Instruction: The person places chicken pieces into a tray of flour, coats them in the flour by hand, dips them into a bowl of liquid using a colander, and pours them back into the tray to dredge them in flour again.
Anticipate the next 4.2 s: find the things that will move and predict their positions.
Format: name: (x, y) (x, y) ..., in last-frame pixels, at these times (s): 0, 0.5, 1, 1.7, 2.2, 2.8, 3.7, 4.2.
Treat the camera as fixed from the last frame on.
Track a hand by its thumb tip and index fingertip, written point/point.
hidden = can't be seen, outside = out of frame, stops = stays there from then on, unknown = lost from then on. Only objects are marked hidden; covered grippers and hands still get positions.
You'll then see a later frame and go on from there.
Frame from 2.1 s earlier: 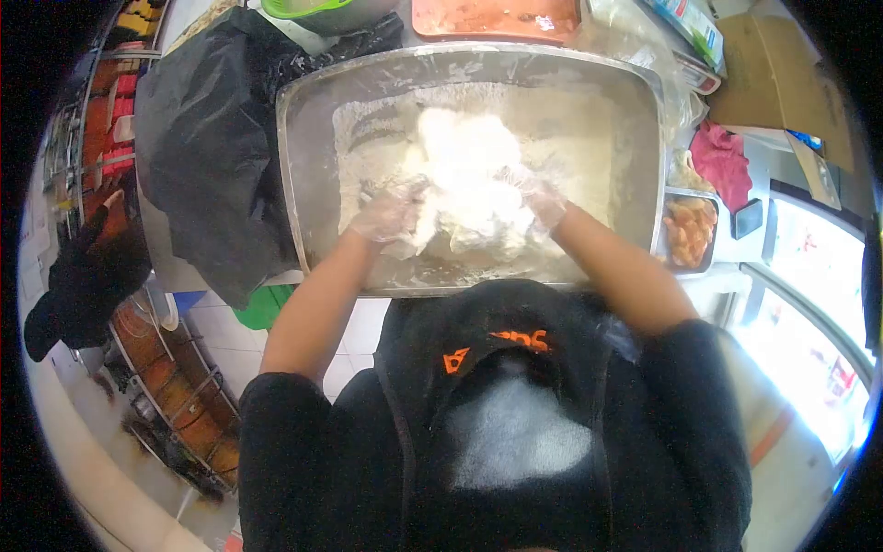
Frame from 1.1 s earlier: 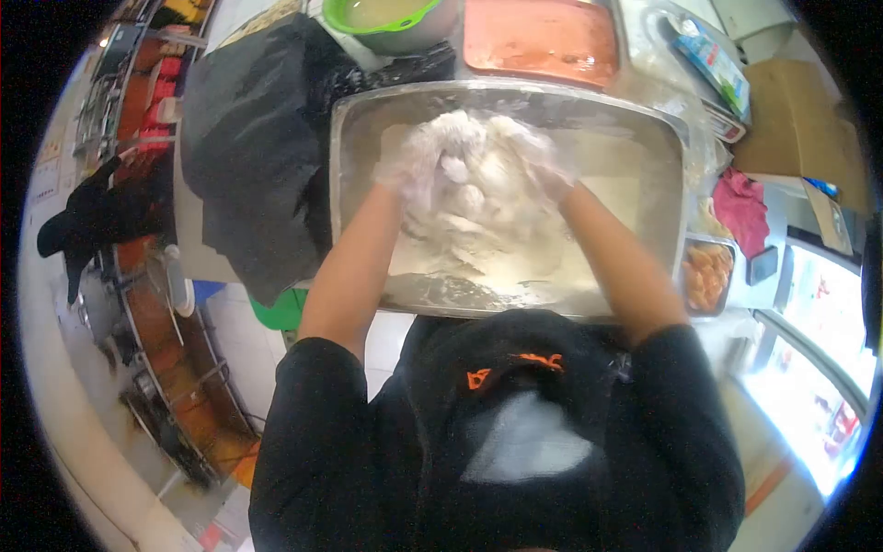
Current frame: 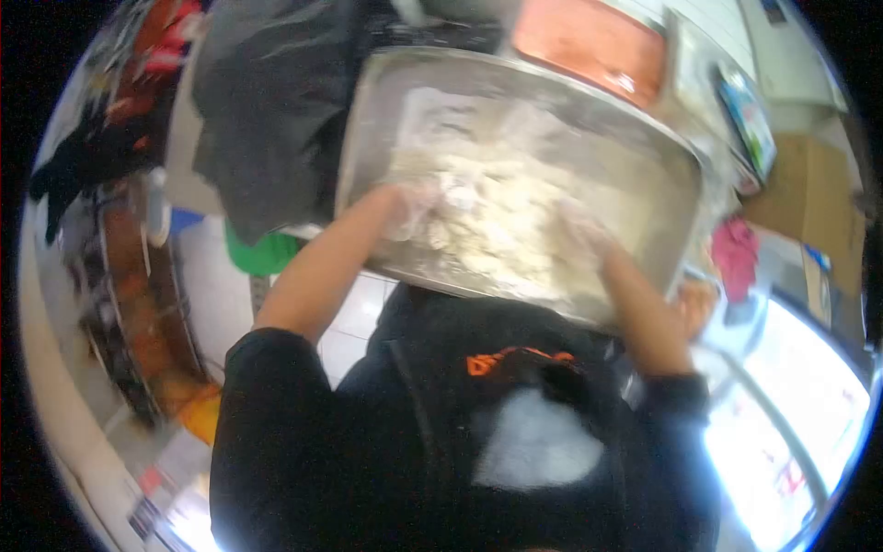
flour-coated chicken pieces: (497, 221) (515, 203) (494, 187) (500, 232) (540, 203) (507, 216) (522, 204) (510, 217)
left hand: (486, 187)/(489, 170) (467, 195)/(474, 181) (488, 112)/(481, 116) (464, 238)/(482, 212) (473, 153)/(494, 145) (488, 173)/(470, 164) (478, 197)/(493, 180) (437, 197)/(437, 181)
right hand: (558, 204)/(548, 187) (570, 191)/(558, 160) (517, 107)/(511, 104) (528, 210)/(511, 204) (593, 227)/(575, 191) (535, 163)/(526, 153) (550, 228)/(543, 195) (611, 169)/(599, 163)

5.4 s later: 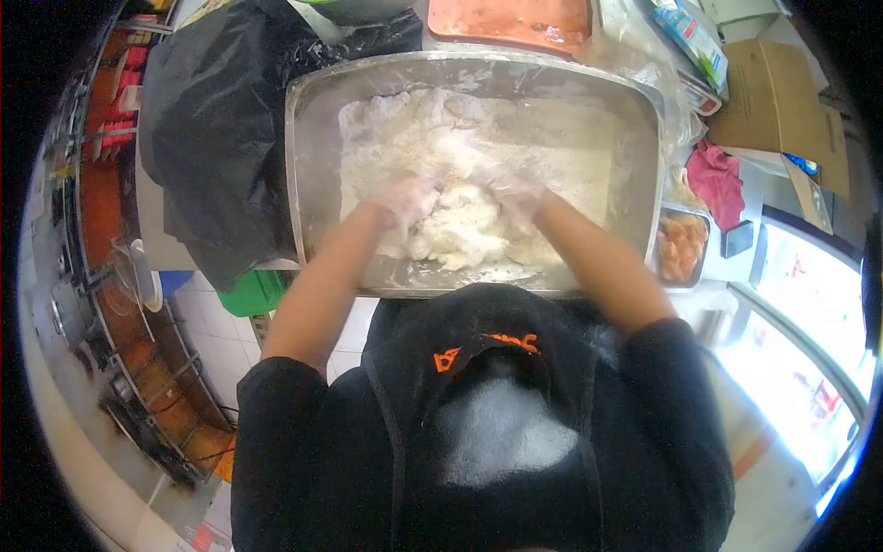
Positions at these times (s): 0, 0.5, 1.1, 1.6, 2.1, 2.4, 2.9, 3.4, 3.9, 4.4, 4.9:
flour-coated chicken pieces: (459, 221) (458, 199) (464, 192) (460, 176) (440, 161) (453, 208) (458, 208) (456, 200) (434, 189) (457, 222) (464, 188)
left hand: (437, 200)/(440, 178) (382, 176)/(393, 166) (419, 169)/(440, 172) (405, 161)/(408, 144) (413, 96)/(422, 113) (391, 141)/(389, 169) (434, 202)/(438, 182) (388, 146)/(395, 128) (380, 151)/(388, 152) (434, 202)/(432, 187) (430, 215)/(436, 185)
right hand: (468, 169)/(460, 161) (557, 129)/(531, 131) (484, 177)/(466, 167) (530, 127)/(521, 103) (459, 98)/(438, 105) (517, 138)/(498, 140) (468, 192)/(454, 179) (554, 123)/(553, 118) (486, 145)/(471, 154) (476, 194)/(468, 172) (521, 205)/(512, 157)

